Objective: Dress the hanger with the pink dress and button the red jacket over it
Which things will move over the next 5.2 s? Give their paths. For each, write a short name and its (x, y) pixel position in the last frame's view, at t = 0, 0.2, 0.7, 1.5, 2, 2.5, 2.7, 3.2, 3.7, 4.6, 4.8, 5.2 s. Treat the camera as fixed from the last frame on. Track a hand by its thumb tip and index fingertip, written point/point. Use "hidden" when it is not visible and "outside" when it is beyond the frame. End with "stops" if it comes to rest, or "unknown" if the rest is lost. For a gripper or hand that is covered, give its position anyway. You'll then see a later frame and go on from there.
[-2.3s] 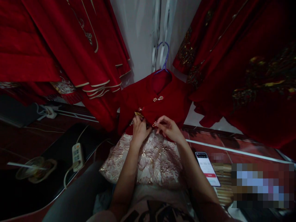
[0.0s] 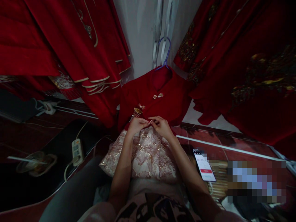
red jacket with gold clasps: (156, 101) (156, 101) (156, 102) (156, 101) (156, 101) (157, 102) (157, 102) (160, 102) (162, 86) (159, 95) (159, 102) (164, 106)
pink brocade dress: (146, 154) (146, 154) (146, 154) (146, 154) (146, 154) (146, 154) (146, 154) (146, 154) (146, 154) (146, 154) (152, 140) (153, 140)
left hand: (150, 124)/(149, 123) (149, 123)/(149, 122) (150, 125)/(148, 123) (150, 120)/(148, 119) (143, 108)/(144, 106) (155, 100)/(156, 97) (161, 98)/(161, 95) (160, 94)/(161, 92) (135, 82)/(132, 74) (128, 94)/(128, 95) (131, 107)/(130, 102) (140, 87)/(139, 80)
right hand: (152, 122)/(148, 118) (153, 122)/(150, 118) (161, 117)/(161, 115) (154, 124)/(153, 123) (156, 128)/(155, 126) (160, 131)/(158, 129) (161, 131)/(159, 129) (168, 102)/(165, 101) (173, 89)/(182, 83) (191, 81)/(193, 86) (197, 80)/(195, 90) (196, 87)/(197, 87)

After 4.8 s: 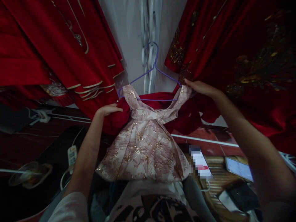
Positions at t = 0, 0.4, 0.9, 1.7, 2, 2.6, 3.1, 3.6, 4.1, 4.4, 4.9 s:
red jacket with gold clasps: (150, 104) (155, 107) (155, 107) (155, 107) (155, 107) (155, 107) (155, 107) (155, 107) (155, 107) (122, 119) (116, 104)
left hand: (124, 110)/(124, 106) (131, 90)/(131, 83) (121, 95)/(120, 99) (152, 105)/(152, 106) (150, 105)/(150, 107) (150, 106)/(150, 107) (148, 96)/(148, 96) (117, 95)/(118, 97) (121, 84)/(124, 84) (128, 114)/(127, 109) (123, 77)/(122, 80)
right hand: (185, 81)/(185, 91) (184, 88)/(185, 88) (191, 94)/(191, 96) (187, 92)/(187, 92) (196, 95)/(196, 96) (197, 91)/(196, 92) (182, 79)/(179, 77) (180, 80)/(180, 75) (179, 81)/(179, 79) stops

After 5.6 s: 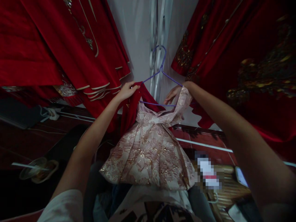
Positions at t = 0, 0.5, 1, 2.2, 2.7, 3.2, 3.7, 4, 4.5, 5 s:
red jacket with gold clasps: (135, 102) (138, 99) (152, 95) (157, 104) (156, 106) stops
left hand: (138, 86)/(137, 89) (136, 85)/(136, 87) (137, 93)/(138, 91) (151, 105)/(152, 103) (152, 109)/(151, 107) (153, 108)/(153, 106) (155, 109)/(156, 107) (155, 109)/(156, 108) (151, 107)/(157, 107) (151, 114)/(149, 115)

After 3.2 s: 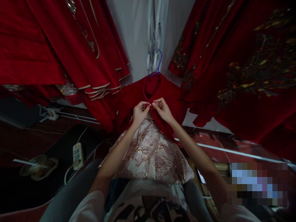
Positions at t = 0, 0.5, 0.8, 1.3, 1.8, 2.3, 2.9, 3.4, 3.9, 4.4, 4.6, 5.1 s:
left hand: (150, 106)/(150, 104) (152, 106)/(152, 105) (151, 107)/(153, 106) (148, 105)/(154, 105) (148, 112)/(146, 113) (135, 110)/(137, 111) (137, 111)/(137, 109) (137, 110)/(137, 108) (139, 111)/(138, 108) (138, 109)/(138, 108) (136, 112)/(136, 108) (136, 119)/(132, 117)
right hand: (154, 104)/(155, 103) (154, 105)/(153, 103) (153, 106)/(154, 103) (154, 112)/(157, 99) (159, 108)/(163, 103) (139, 113)/(141, 110) (141, 111)/(141, 109) (142, 109)/(140, 107) (142, 109)/(140, 107) (142, 108)/(140, 107) (143, 109)/(142, 108) (151, 123)/(153, 120)

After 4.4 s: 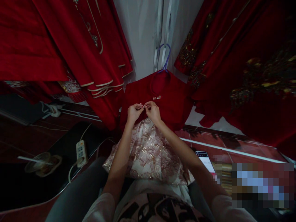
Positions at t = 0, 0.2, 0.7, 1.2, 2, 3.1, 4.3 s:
left hand: (143, 108)/(143, 106) (141, 111)/(140, 106) (140, 118)/(136, 116) (141, 120)/(139, 122) (142, 123)/(139, 119) (155, 125)/(155, 122) (152, 123)/(151, 122)
right hand: (147, 107)/(145, 105) (148, 108)/(147, 107) (156, 122)/(158, 119) (156, 126)/(158, 123) (163, 126)/(162, 124) (162, 118)/(162, 116) (155, 119)/(156, 118)

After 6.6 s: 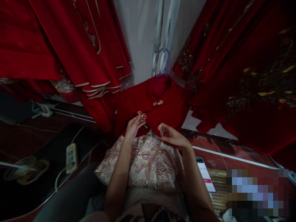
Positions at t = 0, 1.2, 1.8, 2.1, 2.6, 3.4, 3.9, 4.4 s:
red jacket with gold clasps: (154, 108) (155, 107) (154, 109) (155, 99) (159, 92) (156, 109) stops
pink brocade dress: (145, 162) (145, 162) (145, 162) (145, 162) (145, 162) (153, 149) (150, 149) (151, 151)
left hand: (141, 115)/(144, 115) (160, 104)/(158, 102) (154, 104)/(151, 93) (139, 104)/(140, 92) (125, 82)/(126, 82) (137, 88)/(134, 94) (126, 102)/(122, 107) (160, 109)/(159, 110)
right hand: (160, 138)/(159, 132) (168, 136)/(166, 133) (167, 103)/(165, 99) (157, 101)/(171, 92) (189, 86)/(189, 89) (189, 91)/(190, 93) (199, 99)/(199, 102) (186, 105)/(186, 103)

